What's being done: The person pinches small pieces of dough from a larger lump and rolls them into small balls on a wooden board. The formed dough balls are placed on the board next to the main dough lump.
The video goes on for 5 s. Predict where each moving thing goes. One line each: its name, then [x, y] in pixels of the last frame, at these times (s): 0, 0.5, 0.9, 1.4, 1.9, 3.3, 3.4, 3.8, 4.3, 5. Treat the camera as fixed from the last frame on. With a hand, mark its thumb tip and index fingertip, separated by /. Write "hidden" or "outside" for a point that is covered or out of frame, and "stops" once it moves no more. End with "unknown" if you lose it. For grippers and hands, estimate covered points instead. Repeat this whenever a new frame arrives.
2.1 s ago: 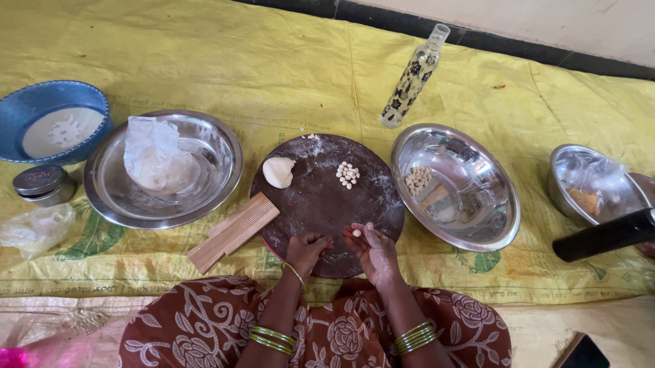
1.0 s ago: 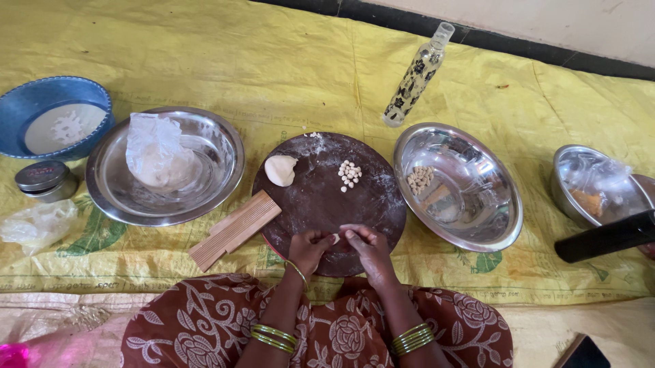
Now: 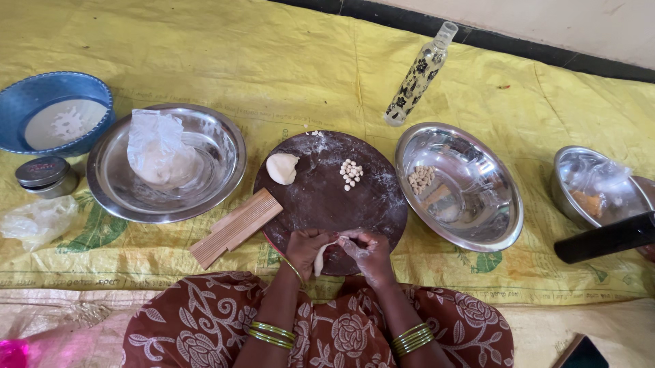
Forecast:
small dough ball: hidden [354, 231] [353, 226] hidden hidden hidden hidden [363, 213] [360, 190] [360, 190]
right hand: [341, 243]/[341, 237] [355, 231]/[352, 228] [359, 234]/[356, 224] [364, 222]/[354, 236] [356, 229]/[352, 236] [349, 242]/[345, 237] [348, 247]/[344, 242] [371, 231]/[372, 217] [346, 236]/[344, 225] [340, 242]/[339, 234]

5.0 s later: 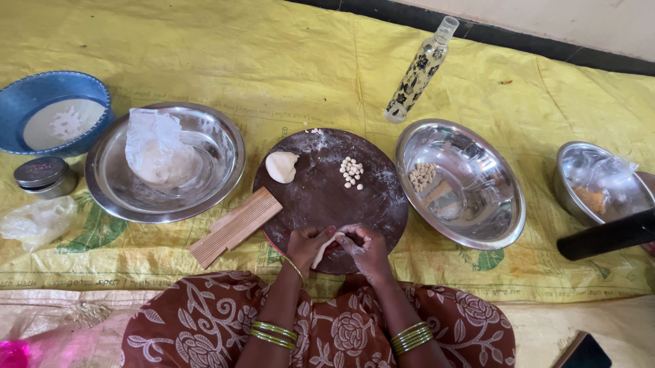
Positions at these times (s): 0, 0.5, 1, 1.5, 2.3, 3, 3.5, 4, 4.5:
thin strip of dough: [321, 250] [319, 254] [327, 249] [332, 241] [325, 249] [319, 256] stops
right hand: [339, 240]/[339, 232] [338, 241]/[338, 234] [342, 244]/[341, 238] [335, 242]/[333, 228] [341, 247]/[338, 238] [354, 232]/[355, 226] [357, 234]/[356, 226] [365, 222]/[360, 230] [359, 228]/[359, 226]

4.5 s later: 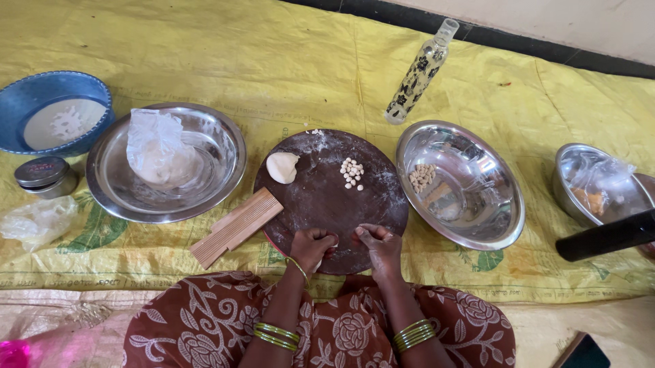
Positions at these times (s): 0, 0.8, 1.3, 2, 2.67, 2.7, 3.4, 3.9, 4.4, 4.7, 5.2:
thin strip of dough: [319, 262] [329, 244] [326, 233] [333, 235] [322, 252] [322, 252] [323, 253] [322, 256] [331, 255] [328, 254] [322, 252]
left hand: [335, 239]/[336, 240] [333, 234]/[334, 236] [330, 232]/[329, 229] [333, 234]/[332, 233] [335, 234]/[333, 233] [335, 234]/[334, 233] [336, 235]/[335, 232] [337, 240]/[337, 237] [344, 239]/[345, 236] [339, 237]/[339, 234] [334, 234]/[334, 233]
right hand: [360, 229]/[360, 227] [359, 230]/[353, 234] [347, 255]/[348, 251] [356, 233]/[353, 226] [336, 245]/[336, 228] [337, 244]/[337, 229] [343, 241]/[341, 233] [341, 243]/[341, 236] [359, 236]/[359, 234] [369, 228]/[368, 228] [369, 230]/[368, 223]

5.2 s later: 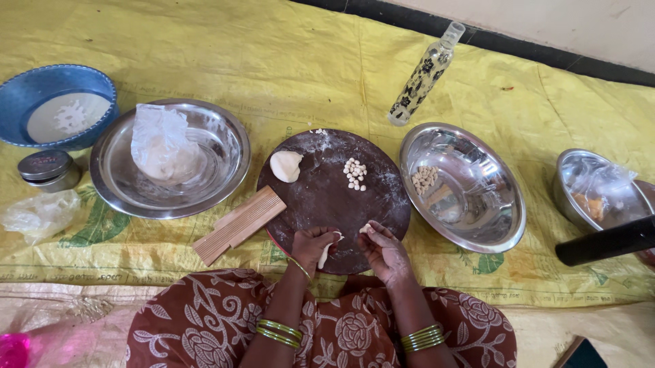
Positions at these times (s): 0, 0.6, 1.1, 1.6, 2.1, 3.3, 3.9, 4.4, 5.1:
small dough ball: [365, 228] hidden hidden hidden hidden [362, 219] [342, 203] stops
right hand: [372, 231]/[371, 224] [366, 229]/[361, 225] [367, 229]/[364, 227] [370, 227]/[364, 227] [369, 233]/[369, 227] [380, 225]/[371, 224] [339, 246]/[340, 229] [344, 246]/[344, 238] [344, 242]/[343, 235]

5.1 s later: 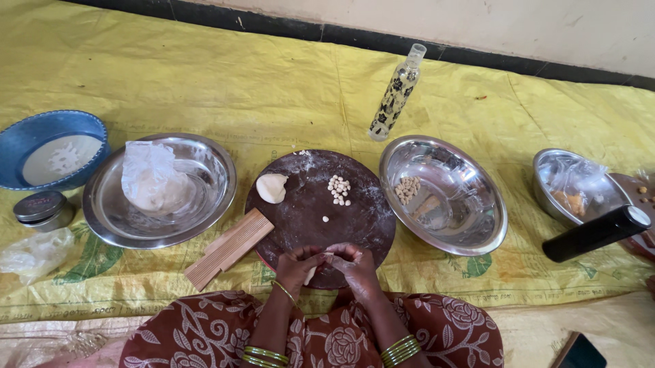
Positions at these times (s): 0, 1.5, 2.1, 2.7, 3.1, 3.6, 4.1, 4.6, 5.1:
small dough ball: hidden [344, 244] hidden hidden hidden [337, 208] stops
left hand: [323, 255]/[322, 250] [311, 249]/[311, 248] [314, 249]/[316, 248] [315, 250]/[317, 248] [313, 250]/[314, 248] [317, 249]/[316, 246] [322, 253]/[321, 254] [325, 258]/[323, 257] [325, 261]/[327, 260]
right hand: [329, 258]/[328, 252] [349, 246]/[343, 239] [350, 246]/[346, 241] [353, 244]/[350, 240] [333, 268]/[336, 266] [347, 254]/[344, 237] [322, 266]/[323, 250] [328, 265]/[328, 255] [339, 258]/[340, 257]

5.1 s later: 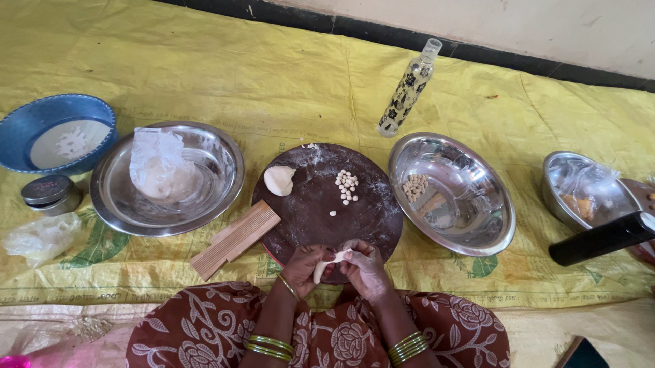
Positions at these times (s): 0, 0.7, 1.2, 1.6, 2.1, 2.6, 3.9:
thin strip of dough: [320, 268] [315, 258] [317, 259] [316, 259] [316, 260] [317, 259] [310, 258]
left hand: [331, 255]/[333, 254] [323, 241]/[324, 239] [324, 243]/[326, 240] [324, 243]/[326, 240] [323, 244]/[325, 241] [325, 243]/[327, 240] [311, 244]/[314, 243]
right hand: [345, 253]/[347, 251] [354, 242]/[356, 232] [364, 235]/[355, 244] [349, 243]/[344, 241] [347, 244]/[343, 243] [346, 246]/[346, 245] [343, 254]/[340, 250]

